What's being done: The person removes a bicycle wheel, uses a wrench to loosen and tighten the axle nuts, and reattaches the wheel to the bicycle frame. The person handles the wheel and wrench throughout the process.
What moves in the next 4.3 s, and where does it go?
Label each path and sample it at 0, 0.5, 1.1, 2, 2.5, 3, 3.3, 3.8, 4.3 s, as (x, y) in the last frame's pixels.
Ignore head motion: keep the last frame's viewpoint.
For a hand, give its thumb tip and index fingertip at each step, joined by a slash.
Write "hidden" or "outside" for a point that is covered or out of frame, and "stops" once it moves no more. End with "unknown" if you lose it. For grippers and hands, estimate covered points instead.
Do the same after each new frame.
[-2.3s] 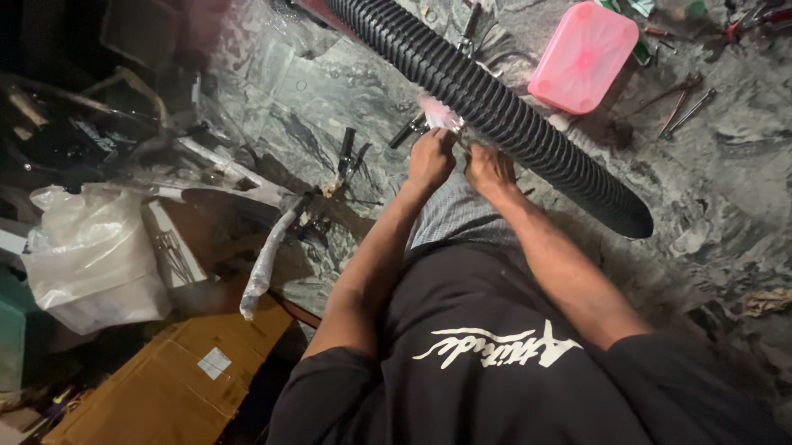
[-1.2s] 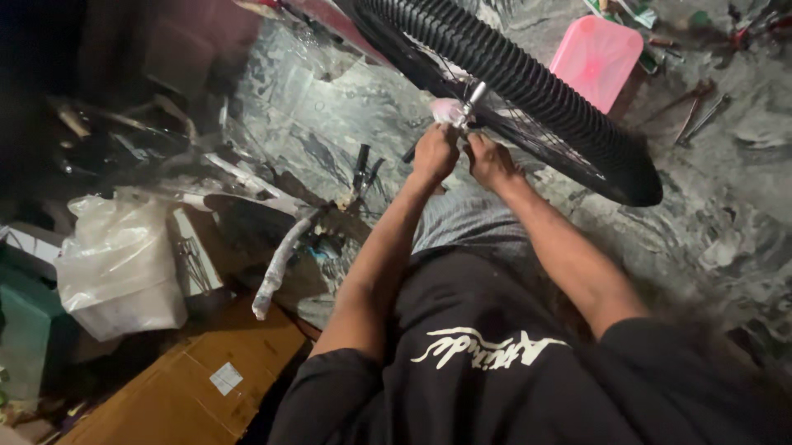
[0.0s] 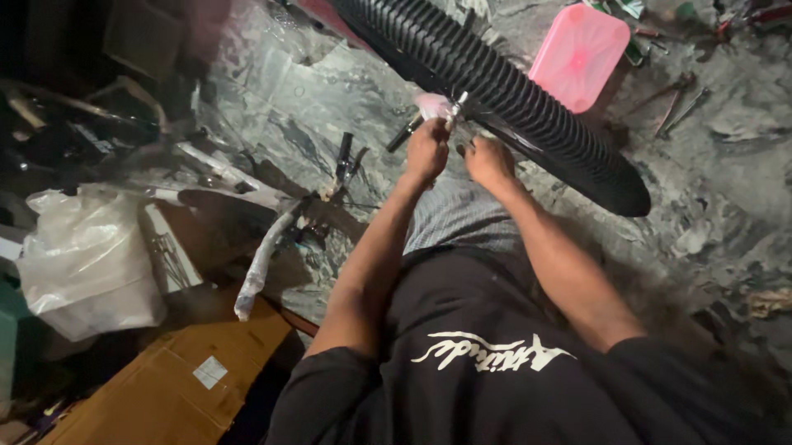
long ring spanner: (460, 146) (461, 140) (463, 138) (460, 138) (464, 138) (460, 137) (460, 131) stops
right hand: (464, 147)/(472, 150) (467, 143)/(472, 147) (463, 140)/(470, 144) (457, 143)/(457, 138) (463, 139)/(473, 143) (461, 140)/(464, 140) stops

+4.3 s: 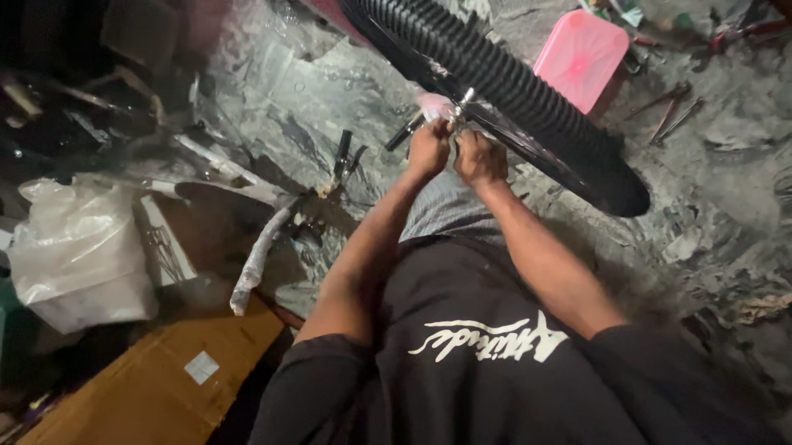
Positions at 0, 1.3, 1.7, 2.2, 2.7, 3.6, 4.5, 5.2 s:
bicycle wheel with black ribbed tire: (468, 96) (471, 120) (475, 98) (448, 111) (455, 125) (461, 139) (430, 161) (428, 167)
long ring spanner: (459, 136) hidden hidden hidden hidden hidden (457, 132) (340, 40)
left hand: (449, 127)/(448, 130) (537, 205)/(551, 187) (441, 197)/(449, 189) (385, 115)/(388, 107) (381, 108)/(392, 87) (385, 118)/(393, 97) (373, 130)/(380, 115) (370, 133)/(377, 122)
right hand: (460, 143)/(463, 142) (503, 215)/(498, 202) (574, 215)/(574, 207) (556, 164)/(559, 153) (535, 145)/(538, 130) (484, 113)/(480, 95) (465, 140)/(460, 128) (375, 62)/(373, 55)

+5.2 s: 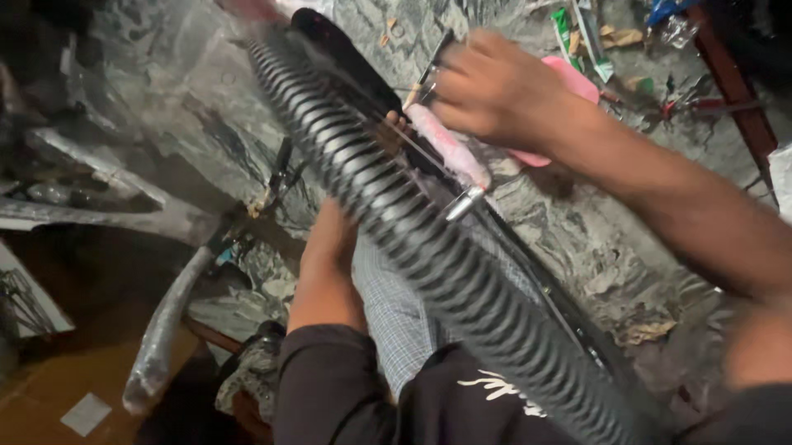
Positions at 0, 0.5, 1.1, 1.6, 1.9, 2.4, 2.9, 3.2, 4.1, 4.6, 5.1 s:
bicycle wheel with black ribbed tire: (458, 208) (487, 189) (488, 192) (457, 205) (450, 202) (442, 212) (440, 219) (438, 215) (465, 175) (462, 183) (455, 189)
long ring spanner: (427, 82) hidden hidden (524, 205) (528, 180) (509, 188) (496, 197) (491, 197) (512, 184) (524, 177) (510, 180)
left hand: (389, 158)/(395, 145) (387, 160)/(390, 150) (385, 167)/(389, 156) (390, 150)/(398, 135) (389, 154)/(397, 137) (386, 150)/(395, 131) (371, 135)/(386, 116) (383, 150)/(390, 132) (422, 180)/(421, 181) (433, 183)/(441, 182) (435, 182)/(443, 182)
right hand: (474, 122)/(477, 115) (535, 144)/(533, 136) (516, 189)/(519, 190) (532, 212)/(535, 200) (538, 184)/(530, 173) (503, 187)/(498, 177) (501, 196)/(508, 204) (496, 187)/(491, 200) (505, 154)/(504, 155) (526, 176)/(519, 175) (516, 178)/(507, 178)

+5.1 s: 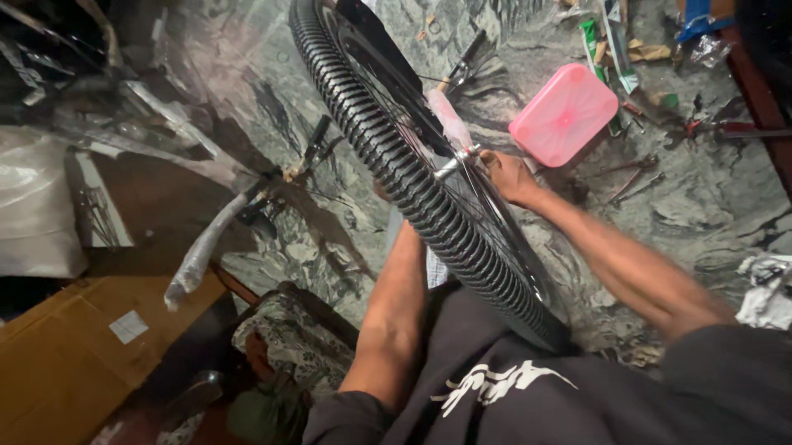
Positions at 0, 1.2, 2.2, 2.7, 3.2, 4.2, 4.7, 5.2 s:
bicycle wheel with black ribbed tire: (443, 167) (440, 174) (441, 166) (448, 201) (431, 385) (427, 322) (442, 225) (444, 222)
long ring spanner: (484, 158) (484, 161) (488, 153) (562, 258) (440, 230) (437, 214) (435, 207) (433, 209)
left hand: (426, 157)/(434, 160) (426, 161)/(433, 163) (426, 158)/(431, 158) (398, 152)/(396, 153) (443, 245)/(423, 223) (478, 285)/(480, 237) (424, 198)/(421, 195) (420, 199)/(422, 197)
right hand: (486, 155)/(484, 159) (480, 164)/(484, 163) (501, 131)/(487, 157) (552, 252)/(552, 263) (444, 242)/(448, 239) (433, 215)/(441, 207) (437, 209)/(444, 207) (433, 214)/(443, 213)

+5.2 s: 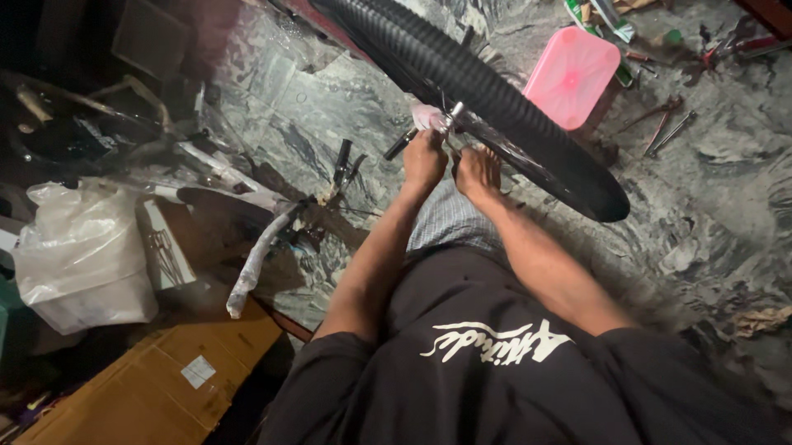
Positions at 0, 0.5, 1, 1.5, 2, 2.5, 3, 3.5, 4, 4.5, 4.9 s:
bicycle wheel with black ribbed tire: (460, 105) (462, 102) (463, 106) (455, 110) (454, 109) (481, 115) (481, 115) (481, 115) (481, 115) (595, 129) (614, 161)
long ring spanner: (454, 151) (454, 149) (453, 148) (450, 144) (450, 147) (453, 170) (563, 218) (592, 163) (594, 134) (650, 123) (650, 196)
left hand: (438, 139)/(439, 138) (439, 140)/(441, 138) (440, 134)/(439, 133) (439, 131)/(438, 132) (433, 141)/(436, 134) (440, 144)/(437, 149) (523, 182)/(519, 185) (528, 179)/(531, 178) (525, 168)/(522, 169) (629, 205)/(633, 191) (634, 258)/(674, 228)
right hand: (455, 155)/(465, 154) (457, 155)/(464, 155) (453, 155)/(461, 155) (453, 149)/(457, 150) (454, 152)/(455, 153) (465, 182)/(463, 176) (566, 219)/(560, 212) (587, 174)/(589, 173) (590, 146)/(588, 145) (643, 118)/(615, 129) (681, 165)/(629, 189)

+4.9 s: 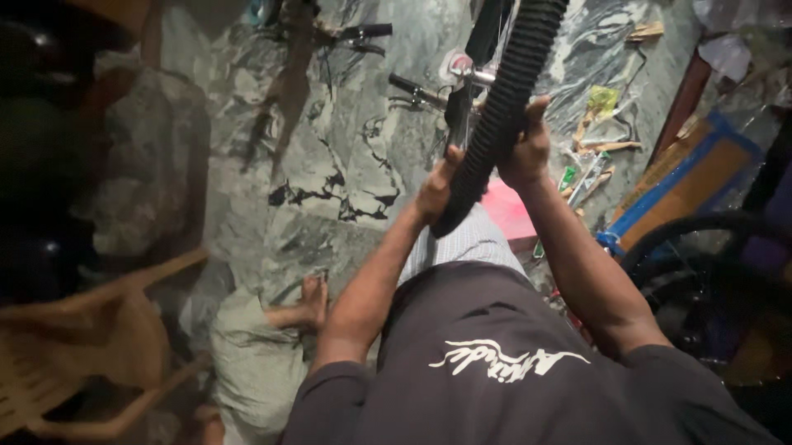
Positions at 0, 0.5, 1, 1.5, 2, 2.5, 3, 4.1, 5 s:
bicycle wheel with black ribbed tire: (507, 84) (413, 128) (358, 186) (364, 212) stops
long ring spanner: (498, 125) (433, 176) (383, 252) (384, 217) (546, 186) (644, 270) (691, 260) (708, 281) (650, 262)
small flat silver spanner: hidden hidden hidden (346, 228) (504, 202) (614, 249) (662, 244) (684, 270) (636, 254)
left hand: (447, 145)/(482, 170) (366, 155)/(396, 180) (275, 257)/(314, 264) (333, 246)/(317, 232) (507, 227)/(513, 196) (603, 259)/(599, 256) (659, 251)/(645, 249) (674, 276)/(665, 270) (632, 258)/(622, 256)
right hand: (542, 100)/(497, 100) (445, 100)/(426, 121) (352, 213)/(364, 227) (374, 228)/(377, 216) (534, 169)/(522, 168) (673, 262)/(656, 242) (680, 244)/(681, 238) (705, 269)/(702, 267) (646, 254)/(644, 251)

